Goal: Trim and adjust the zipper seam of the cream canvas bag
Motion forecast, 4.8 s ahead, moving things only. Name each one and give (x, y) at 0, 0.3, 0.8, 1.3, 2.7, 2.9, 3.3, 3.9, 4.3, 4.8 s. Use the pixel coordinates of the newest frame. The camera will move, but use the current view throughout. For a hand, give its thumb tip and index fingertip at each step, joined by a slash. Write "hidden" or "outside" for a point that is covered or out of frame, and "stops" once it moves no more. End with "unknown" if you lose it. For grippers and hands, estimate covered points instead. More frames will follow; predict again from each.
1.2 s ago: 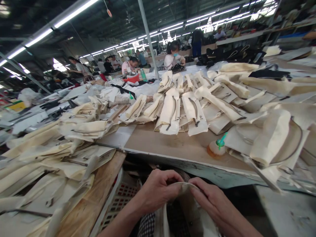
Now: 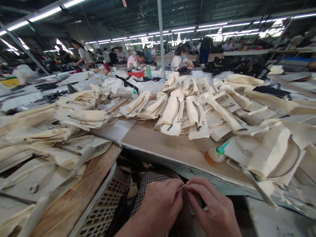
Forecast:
cream canvas zipper bag: (185, 216) (184, 217) (183, 219) (187, 221) (189, 226) (189, 228) (188, 227) (185, 224) (186, 222) (187, 218)
left hand: (178, 192)/(186, 192) (179, 192)/(187, 193) (179, 192)/(189, 194) (182, 191)/(189, 195) (183, 196)/(191, 200) (182, 197)/(191, 202) (180, 195)/(186, 203) (179, 193)/(184, 193) (180, 194)/(186, 195) (176, 190)/(180, 195)
right hand: (194, 190)/(187, 192) (191, 191)/(188, 195) (193, 192)/(189, 198) (196, 193)/(191, 197) (195, 196)/(193, 201) (196, 196)/(192, 205) (196, 194)/(190, 201) (193, 191)/(188, 198) (192, 193)/(187, 198) (192, 193)/(190, 199)

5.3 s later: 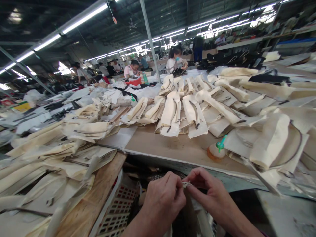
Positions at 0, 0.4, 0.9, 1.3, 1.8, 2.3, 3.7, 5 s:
cream canvas zipper bag: (190, 215) (191, 213) (189, 214) (187, 212) (189, 212) (190, 214) (184, 212) (180, 204)
left hand: (175, 189)/(180, 192) (176, 186)/(180, 190) (176, 189)/(179, 193) (177, 187)/(178, 191) (175, 190)/(180, 192) (176, 191)/(184, 194) (182, 189)/(181, 190) (178, 181)/(178, 185)
right hand: (187, 186)/(188, 185) (187, 184)/(186, 184) (185, 187)/(182, 190) (184, 184)/(182, 186) (188, 188)/(185, 191) (191, 189)/(188, 195) (185, 185)/(193, 181) (184, 180)/(181, 184)

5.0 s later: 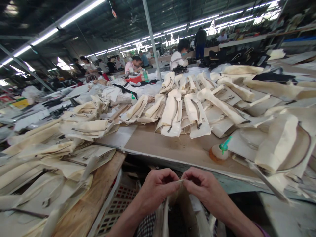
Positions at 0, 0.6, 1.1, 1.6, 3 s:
cream canvas zipper bag: (182, 211) (185, 213) (187, 205) (183, 197) (185, 212)
left hand: (180, 186)/(179, 189) (181, 186)/(183, 190) (181, 182)/(185, 188) (180, 177)/(183, 182) (184, 188)/(184, 194)
right hand: (186, 184)/(183, 188) (186, 184)/(179, 183) (189, 180)/(185, 188) (186, 176)/(185, 185) (189, 186)/(182, 188)

